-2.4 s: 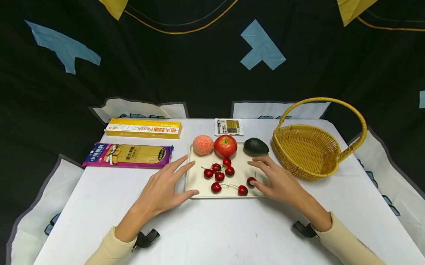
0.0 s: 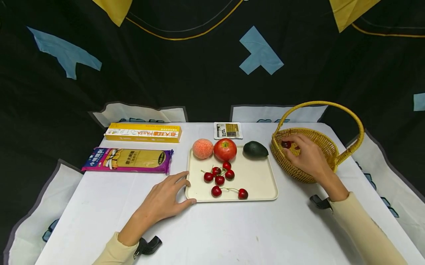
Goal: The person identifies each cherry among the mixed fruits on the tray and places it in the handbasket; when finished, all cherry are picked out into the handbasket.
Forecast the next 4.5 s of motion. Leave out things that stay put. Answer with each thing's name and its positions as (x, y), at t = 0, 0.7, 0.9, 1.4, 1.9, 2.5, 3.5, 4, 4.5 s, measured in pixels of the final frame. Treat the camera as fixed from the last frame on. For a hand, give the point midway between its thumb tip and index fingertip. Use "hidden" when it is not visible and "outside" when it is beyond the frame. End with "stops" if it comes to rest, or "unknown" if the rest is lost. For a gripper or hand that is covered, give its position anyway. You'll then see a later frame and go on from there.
right hand: (278, 146) (278, 145) (277, 146) (276, 146) (278, 140) (264, 149) (238, 186) (234, 196) (238, 190)

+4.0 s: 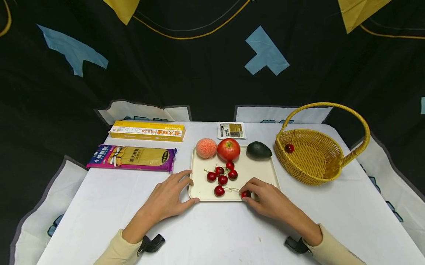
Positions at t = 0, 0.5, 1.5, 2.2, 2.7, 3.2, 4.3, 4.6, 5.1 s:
red cherry: (245, 194) (249, 189) (279, 159) (296, 147) stops
right hand: (237, 196) (241, 190) (272, 161) (290, 147) (292, 144) (291, 146) (284, 142) (272, 143) (254, 148)

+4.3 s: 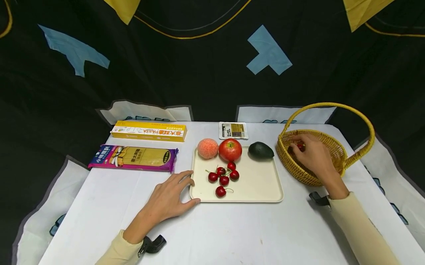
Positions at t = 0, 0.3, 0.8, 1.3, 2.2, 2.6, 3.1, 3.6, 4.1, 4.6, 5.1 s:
red cherry: (234, 175) (234, 175) (234, 175) (234, 175) (237, 178) (240, 175) (258, 157) (276, 145) (290, 143) (295, 147) (298, 150)
right hand: (286, 142) (274, 144) (256, 149) (243, 160) (231, 180) (233, 176) (251, 159) (270, 147) (284, 143) (289, 147) (291, 152)

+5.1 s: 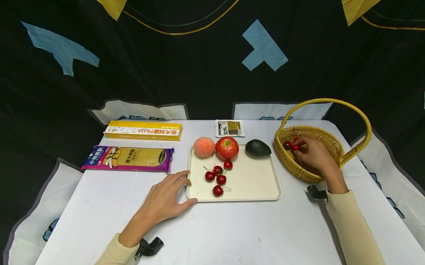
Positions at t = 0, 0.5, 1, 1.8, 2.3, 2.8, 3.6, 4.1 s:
right hand: (288, 149) (288, 145) (281, 140) (248, 155) (231, 164) (223, 170) stops

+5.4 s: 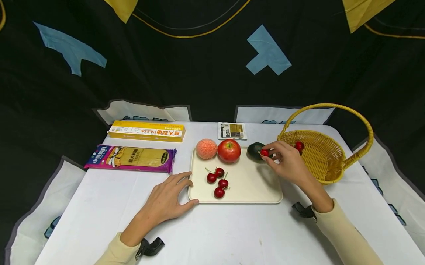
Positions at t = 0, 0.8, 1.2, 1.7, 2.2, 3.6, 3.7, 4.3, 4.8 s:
red cherry: (265, 153) (291, 149) (299, 147) (304, 147) (303, 150) (303, 153) stops
right hand: (259, 154) (284, 150) (292, 148) (296, 146) (296, 150) (260, 145) (256, 146) (234, 160) (224, 174)

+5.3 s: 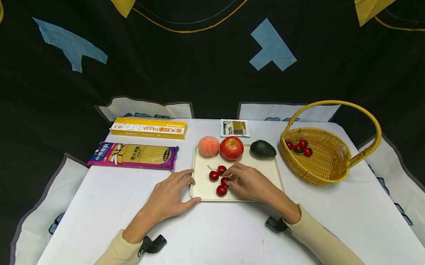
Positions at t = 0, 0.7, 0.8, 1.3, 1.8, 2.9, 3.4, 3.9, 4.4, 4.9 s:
red cherry: (225, 181) (225, 181) (226, 180) (235, 174) (253, 168) (292, 148) (297, 150) (296, 153) stops
right hand: (221, 180) (219, 182) (219, 182) (227, 176) (245, 169) (285, 150) (290, 150) (290, 153) stops

